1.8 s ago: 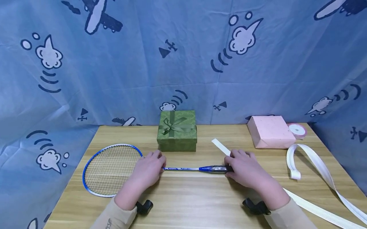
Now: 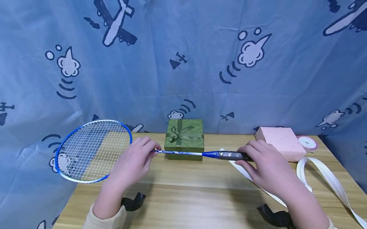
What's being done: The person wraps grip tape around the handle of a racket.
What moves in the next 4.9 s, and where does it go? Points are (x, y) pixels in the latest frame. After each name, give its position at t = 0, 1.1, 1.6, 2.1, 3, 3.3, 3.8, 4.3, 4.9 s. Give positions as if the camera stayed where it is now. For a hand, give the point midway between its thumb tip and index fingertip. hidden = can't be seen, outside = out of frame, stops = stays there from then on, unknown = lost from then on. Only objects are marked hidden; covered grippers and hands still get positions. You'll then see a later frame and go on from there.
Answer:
blue and white badminton racket: (161, 151) (156, 152) (142, 157) (138, 155) (134, 154) (135, 155) (135, 155) (135, 155) (138, 156)
white grip tape strip: (234, 163) (234, 163) (234, 163) (234, 163) (229, 161) (233, 162) (239, 161) (252, 138) (262, 135)
left hand: (165, 151) (184, 158) (189, 163) (180, 160) (181, 157) stops
right hand: (242, 158) (247, 157) (253, 148) unknown

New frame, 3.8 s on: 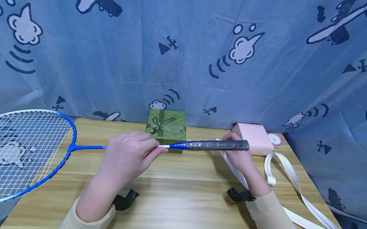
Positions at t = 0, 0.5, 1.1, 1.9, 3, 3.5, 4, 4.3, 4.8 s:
blue and white badminton racket: (114, 148) (114, 147) (117, 148) (118, 148) (119, 149) (125, 155) (126, 158) stops
white grip tape strip: (225, 156) (242, 134) (256, 131) (240, 137) (222, 141) (213, 147) (210, 152) stops
left hand: (166, 151) (167, 150) (169, 151) (171, 150) (174, 151) (178, 155) (180, 156) (180, 155) (189, 146)
right hand: (228, 143) (244, 132) (258, 131) (243, 137) (224, 144) (218, 148) (213, 149) stops

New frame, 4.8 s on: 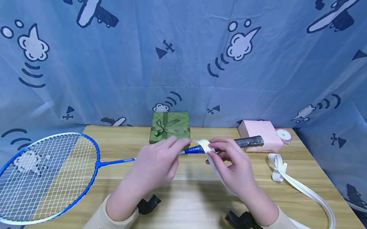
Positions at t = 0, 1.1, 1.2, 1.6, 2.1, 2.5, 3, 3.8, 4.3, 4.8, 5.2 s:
left hand: (190, 147) (207, 150) (206, 151) (203, 152) (202, 152) (203, 155) (203, 154) (202, 157) (198, 158) stops
right hand: (215, 150) (212, 151) (211, 151) (209, 150) (206, 150) (207, 149) stops

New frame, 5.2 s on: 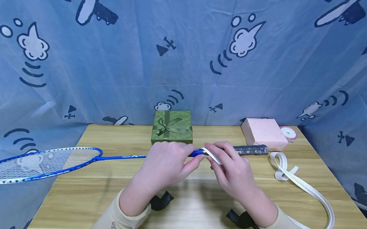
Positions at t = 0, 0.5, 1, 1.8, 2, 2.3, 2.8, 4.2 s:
white grip tape strip: (212, 156) (216, 152) (210, 149) (207, 143) (207, 143) (207, 143) (207, 142) (206, 150)
left hand: (201, 159) (199, 155) (195, 152) (196, 150) (197, 150) (197, 150) (197, 149) (200, 152)
right hand: (213, 150) (218, 150) (219, 146) (208, 142) (209, 141) (209, 141) (209, 139) (213, 149)

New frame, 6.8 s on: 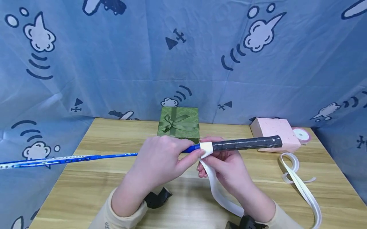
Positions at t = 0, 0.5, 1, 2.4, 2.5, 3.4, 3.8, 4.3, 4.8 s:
blue and white badminton racket: (134, 155) (133, 156) (155, 142) (156, 136) (157, 136) (163, 150) (161, 145) (159, 144) (158, 145)
white grip tape strip: (206, 151) (207, 152) (228, 147) (238, 142) (238, 142) (241, 145) (239, 141) (238, 139) (236, 141)
left hand: (202, 155) (201, 159) (197, 144) (159, 134) (160, 134) (165, 144) (167, 141) (168, 140) (164, 142)
right hand: (207, 148) (207, 150) (228, 147) (239, 146) (239, 146) (244, 152) (241, 149) stops

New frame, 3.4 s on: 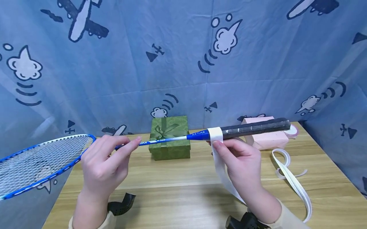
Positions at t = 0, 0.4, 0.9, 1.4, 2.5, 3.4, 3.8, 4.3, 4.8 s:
blue and white badminton racket: (139, 144) (138, 141) (136, 140) (135, 142) (139, 142) (137, 143) (136, 144) (133, 138) (134, 141)
white grip tape strip: (216, 137) (214, 134) (214, 132) stops

